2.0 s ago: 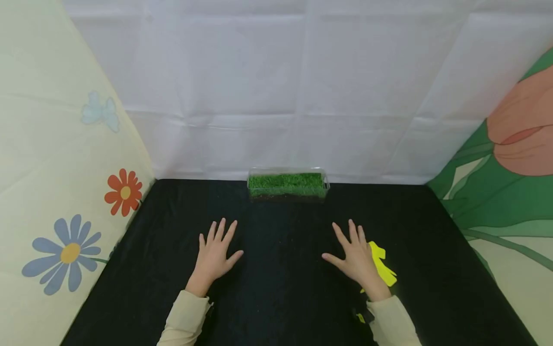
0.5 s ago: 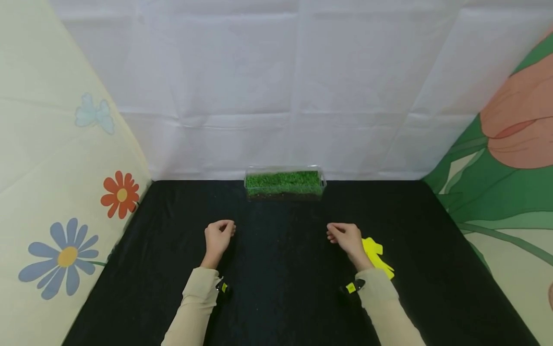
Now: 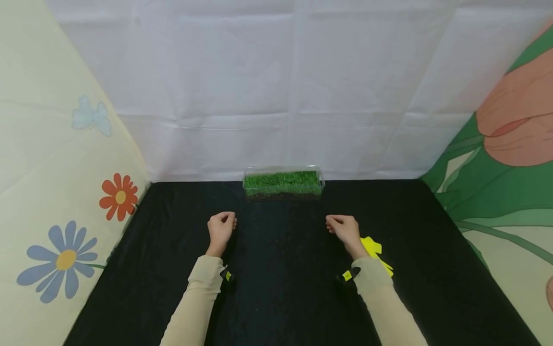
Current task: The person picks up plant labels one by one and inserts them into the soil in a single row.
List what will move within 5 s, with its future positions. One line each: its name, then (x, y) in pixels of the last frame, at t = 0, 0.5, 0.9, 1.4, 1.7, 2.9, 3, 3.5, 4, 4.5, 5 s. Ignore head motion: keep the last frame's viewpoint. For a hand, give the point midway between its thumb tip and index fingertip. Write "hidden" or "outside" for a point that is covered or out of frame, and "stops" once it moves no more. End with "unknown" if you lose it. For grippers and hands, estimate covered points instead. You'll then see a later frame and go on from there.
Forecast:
left hand: (246, 214) (247, 203) (248, 196) (249, 189) (253, 187) (256, 188) (256, 188) (256, 190) stops
right hand: (339, 217) (339, 206) (339, 200) (336, 192) (335, 184) (333, 183) (333, 184) (333, 187) stops

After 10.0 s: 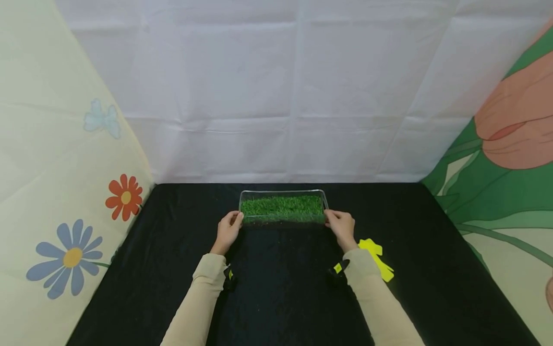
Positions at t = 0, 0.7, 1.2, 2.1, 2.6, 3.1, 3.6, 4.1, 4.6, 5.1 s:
clear plastic planter with grass and soil: (283, 209) (284, 210) (284, 212) (284, 216) (284, 217) (284, 219) (284, 222) stops
left hand: (253, 214) (253, 215) (253, 216) (252, 220) (253, 222) (253, 225) (253, 228) stops
right hand: (336, 212) (337, 212) (338, 215) (339, 218) (340, 220) (340, 224) (341, 226) stops

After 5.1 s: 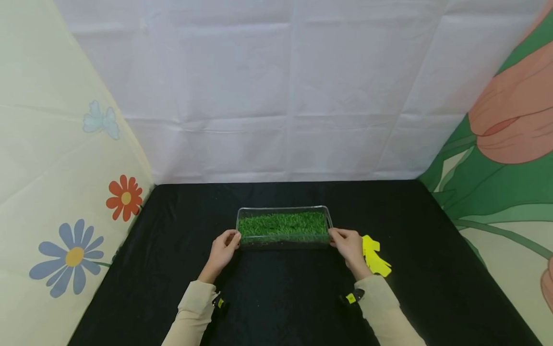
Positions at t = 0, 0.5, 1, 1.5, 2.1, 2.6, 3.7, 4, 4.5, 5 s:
left hand: (251, 233) (251, 237) (251, 240) (251, 244) (251, 245) (246, 243) (234, 244) stops
right hand: (342, 230) (342, 234) (343, 238) (345, 242) (345, 241) (347, 240) (376, 236) (377, 234) (376, 238) (380, 239)

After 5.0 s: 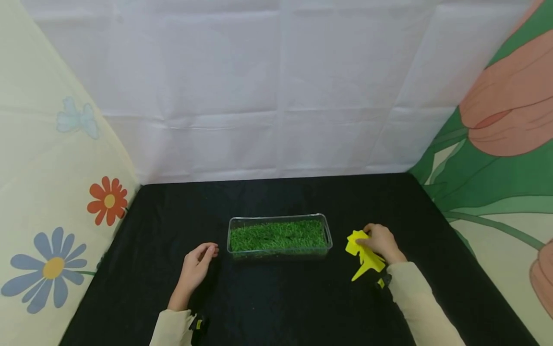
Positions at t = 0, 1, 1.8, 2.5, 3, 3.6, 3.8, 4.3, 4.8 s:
yellow T-shaped plant label: (359, 240) (360, 239) (362, 238) (364, 235) (360, 230) (353, 222) stops
right hand: (374, 237) (375, 235) (380, 230) (378, 228) (375, 225) (368, 220) stops

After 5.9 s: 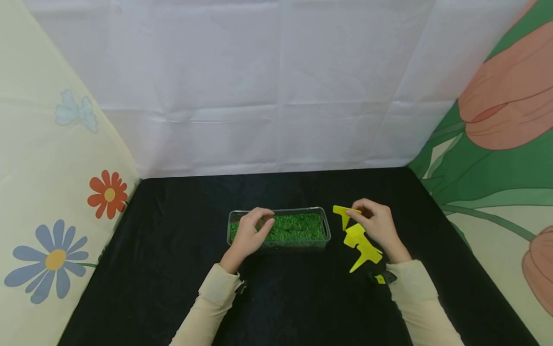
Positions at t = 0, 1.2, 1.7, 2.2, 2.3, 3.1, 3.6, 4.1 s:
yellow T-shaped plant label: (346, 213) (344, 214) (344, 214) (344, 215) (343, 215) (342, 213) (339, 211) (334, 211)
right hand: (361, 213) (359, 214) (359, 214) (359, 214) (359, 214) (367, 207) (366, 224) (362, 237)

